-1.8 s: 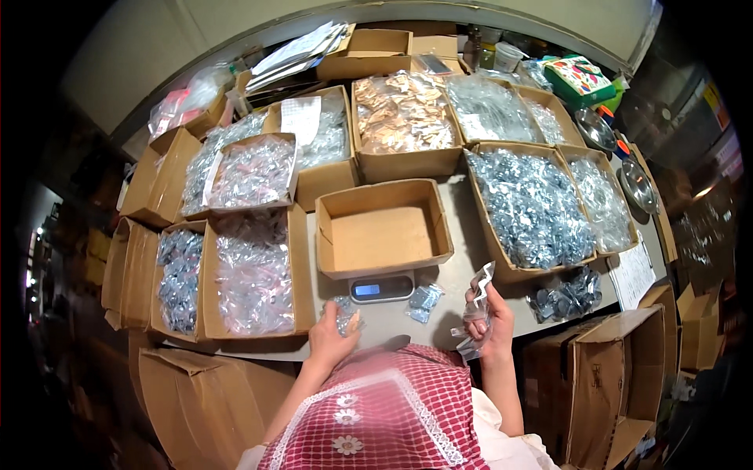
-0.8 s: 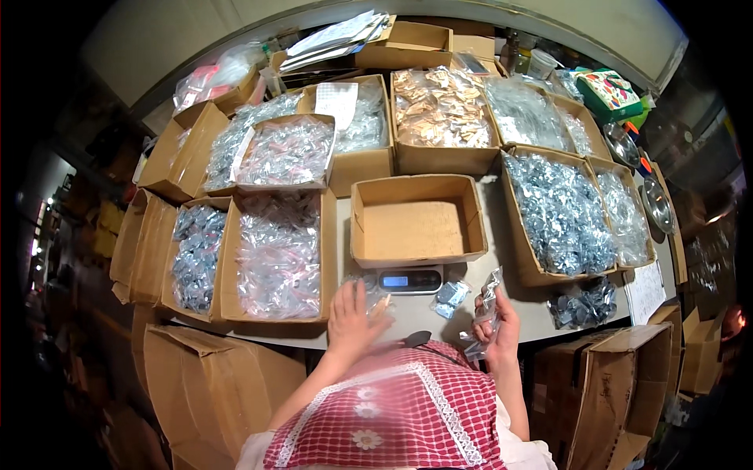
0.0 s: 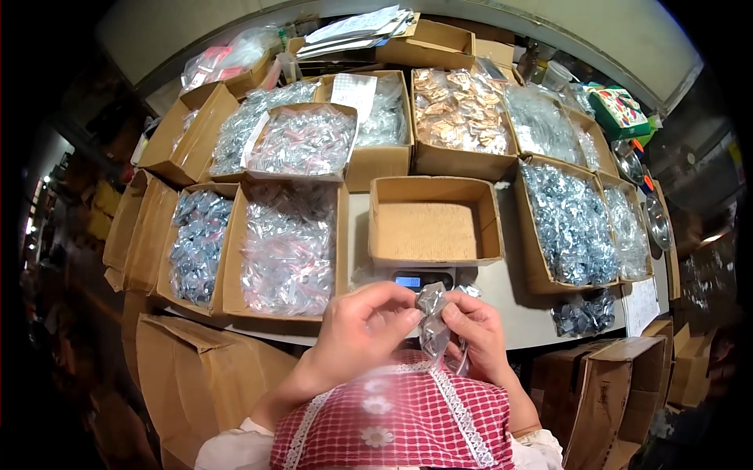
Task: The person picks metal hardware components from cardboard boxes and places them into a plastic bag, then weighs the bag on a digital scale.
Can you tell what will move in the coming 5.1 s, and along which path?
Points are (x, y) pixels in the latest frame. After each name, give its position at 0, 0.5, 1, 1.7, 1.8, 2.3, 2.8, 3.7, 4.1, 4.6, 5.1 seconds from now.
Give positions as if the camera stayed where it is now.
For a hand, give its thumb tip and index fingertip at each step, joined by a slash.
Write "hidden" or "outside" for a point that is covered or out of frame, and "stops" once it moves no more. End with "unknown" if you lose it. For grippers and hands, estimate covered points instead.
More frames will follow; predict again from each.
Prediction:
clear bag of silver brackets: (432, 315) (427, 324) (428, 321) (426, 308) (425, 304) (472, 239) (424, 239) stops
small bag of flat silver pieces: (459, 356) (459, 357) (458, 360) (447, 361) (446, 359) (486, 291) (483, 223) (427, 285) (431, 282) (435, 277) (440, 271)
left hand: (414, 317)/(410, 304) (421, 322)/(409, 326) (423, 330)/(411, 337) (425, 332)/(414, 325) (424, 323)/(412, 316) (371, 317)/(369, 308) (378, 316)/(372, 294) (422, 307)/(426, 302) (414, 308)/(415, 311) (405, 293)/(408, 287) (404, 296)/(412, 288)
right hand: (450, 308)/(431, 303) (446, 316)/(423, 312) (450, 313)/(424, 311) (444, 314)/(429, 296) (441, 315)/(426, 295) (490, 244)/(481, 235) (482, 184)/(475, 173) (419, 259)/(408, 250) (424, 250)/(415, 235) (438, 271)/(435, 263) (450, 262)/(445, 256)

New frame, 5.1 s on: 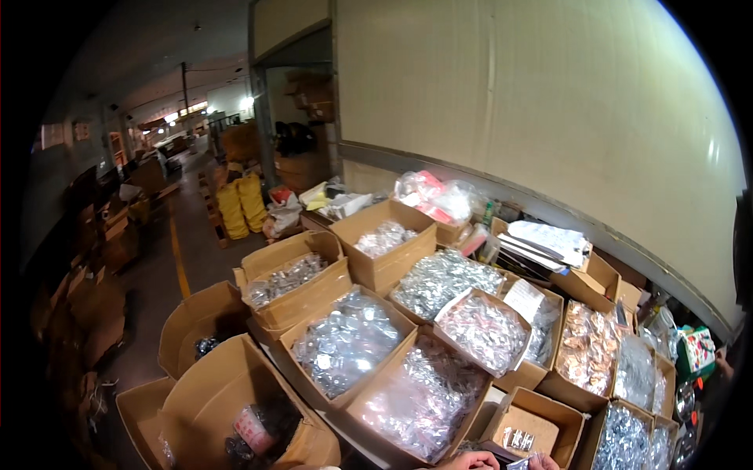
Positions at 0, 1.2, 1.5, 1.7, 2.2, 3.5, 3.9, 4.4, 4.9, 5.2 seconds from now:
small bag of flat silver pieces: (518, 464) (555, 442) (554, 450) (562, 454) (526, 416) stops
small bag of bluish metal plates: outside outside outside outside outside outside (565, 453) (554, 425) hidden hidden
clear bag of bluish nuts and washers: hidden hidden hidden hidden hidden hidden hidden (480, 459) (549, 427) (545, 430)
left hand: outside/(496, 468) (395, 302)/(382, 281) (434, 342)/(430, 322) (455, 375)/(459, 356) (467, 449)/(474, 426) outside/(472, 465) (471, 465)/(482, 449) (479, 456)/(482, 453) (471, 448)/(481, 436) (464, 454)/(472, 447)
right hand: (532, 461)/(529, 456) (563, 447)/(559, 450) (561, 455)/(559, 458) (568, 459)/(567, 460) (585, 434)/(570, 428) outside (561, 455)/(575, 446) (532, 468)/(540, 457) (557, 438)/(567, 423) (527, 454)/(528, 446)

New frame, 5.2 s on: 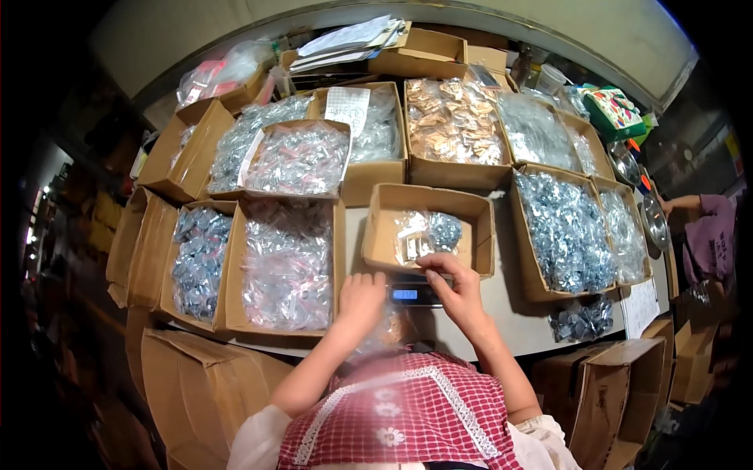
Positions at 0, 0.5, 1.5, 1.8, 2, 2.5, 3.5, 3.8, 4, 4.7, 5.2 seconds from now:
clear bag of copper parts: (394, 329) (394, 329) (398, 327) (433, 266) (466, 231) stops
clear bag of small silver hardware: (371, 322) (371, 322) (371, 322) (371, 322) (371, 322) (385, 326) (374, 327) (367, 342) (388, 322) (414, 237) (412, 257)
left hand: (373, 299)/(375, 287) (389, 299)/(387, 282) (364, 351)/(347, 333) (376, 349)/(350, 320) (376, 348)/(352, 319) (371, 351)/(359, 334) (362, 349)/(356, 333) (359, 350)/(355, 336) (361, 351)/(357, 334) (391, 259)/(382, 222) (358, 262)/(352, 260)
right hand: (430, 272)/(424, 262) (465, 238)/(463, 224) (407, 334)/(419, 335) (455, 278)/(450, 285) (428, 288)/(426, 298) (415, 324)/(422, 324) (375, 315)/(370, 294) (374, 346)/(364, 332) (395, 322)/(400, 309) (481, 275)/(481, 260) (478, 261)/(485, 252)

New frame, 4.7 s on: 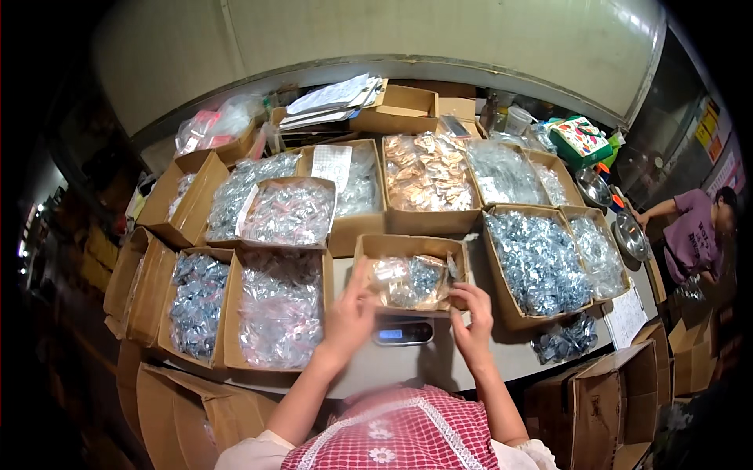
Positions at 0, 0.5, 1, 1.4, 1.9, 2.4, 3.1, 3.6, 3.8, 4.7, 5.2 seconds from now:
clear bag of bluish nuts and washers: (424, 277) (424, 277) (424, 277) (424, 277) (424, 277) (424, 277) (424, 277) (424, 277) (424, 277) (406, 293) (395, 288)
clear bag of small silver hardware: (392, 280) (391, 298) stops
left hand: (373, 300)/(363, 268) (344, 307)/(339, 306) (354, 337)/(349, 324) (362, 379)/(367, 370) (364, 375)/(367, 370) (366, 374)/(368, 371) (366, 373)/(369, 370) (385, 363)/(391, 362) (397, 304)/(407, 299) (393, 299)/(399, 293) (383, 304)/(392, 287)
right hand: (456, 309)/(454, 295) (453, 298)/(460, 289) (473, 299)/(467, 296) (480, 314)/(468, 322) (480, 312)/(466, 324) (478, 309)/(465, 321) (474, 313)/(466, 324) (467, 315)/(467, 322) (467, 316)/(469, 324) (467, 315)/(468, 319) (468, 314)/(470, 318)

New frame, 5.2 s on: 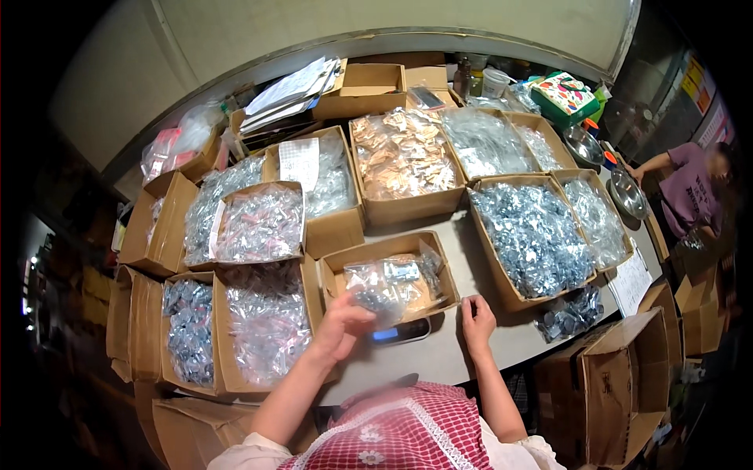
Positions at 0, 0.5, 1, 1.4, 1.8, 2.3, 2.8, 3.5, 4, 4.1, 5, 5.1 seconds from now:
clear bag of bluish nuts and washers: (376, 302) (391, 312) (411, 354) (400, 357) (393, 351) (386, 349) (378, 348) (380, 349) (381, 350) (381, 350) (374, 349) (374, 349)
left hand: (371, 312)/(378, 290) (387, 317)/(389, 304) (405, 366)/(406, 346) (400, 368)/(398, 347) (390, 364)/(389, 344) (383, 364)/(381, 345) (372, 362)/(370, 336) (374, 360)/(376, 334) (375, 361)/(376, 335) (374, 361)/(375, 335) (365, 357)/(362, 327) (366, 357)/(363, 325)
right hand: (466, 300)/(468, 303) (485, 296)/(478, 302) (422, 360)/(417, 346) (408, 359)/(406, 343) (400, 360)/(401, 333) (398, 369)/(398, 335) (405, 359)/(397, 332) (398, 366)/(390, 331) (398, 360)/(390, 331) (399, 359)/(391, 332) (397, 357)/(394, 345) (398, 357)/(395, 346)

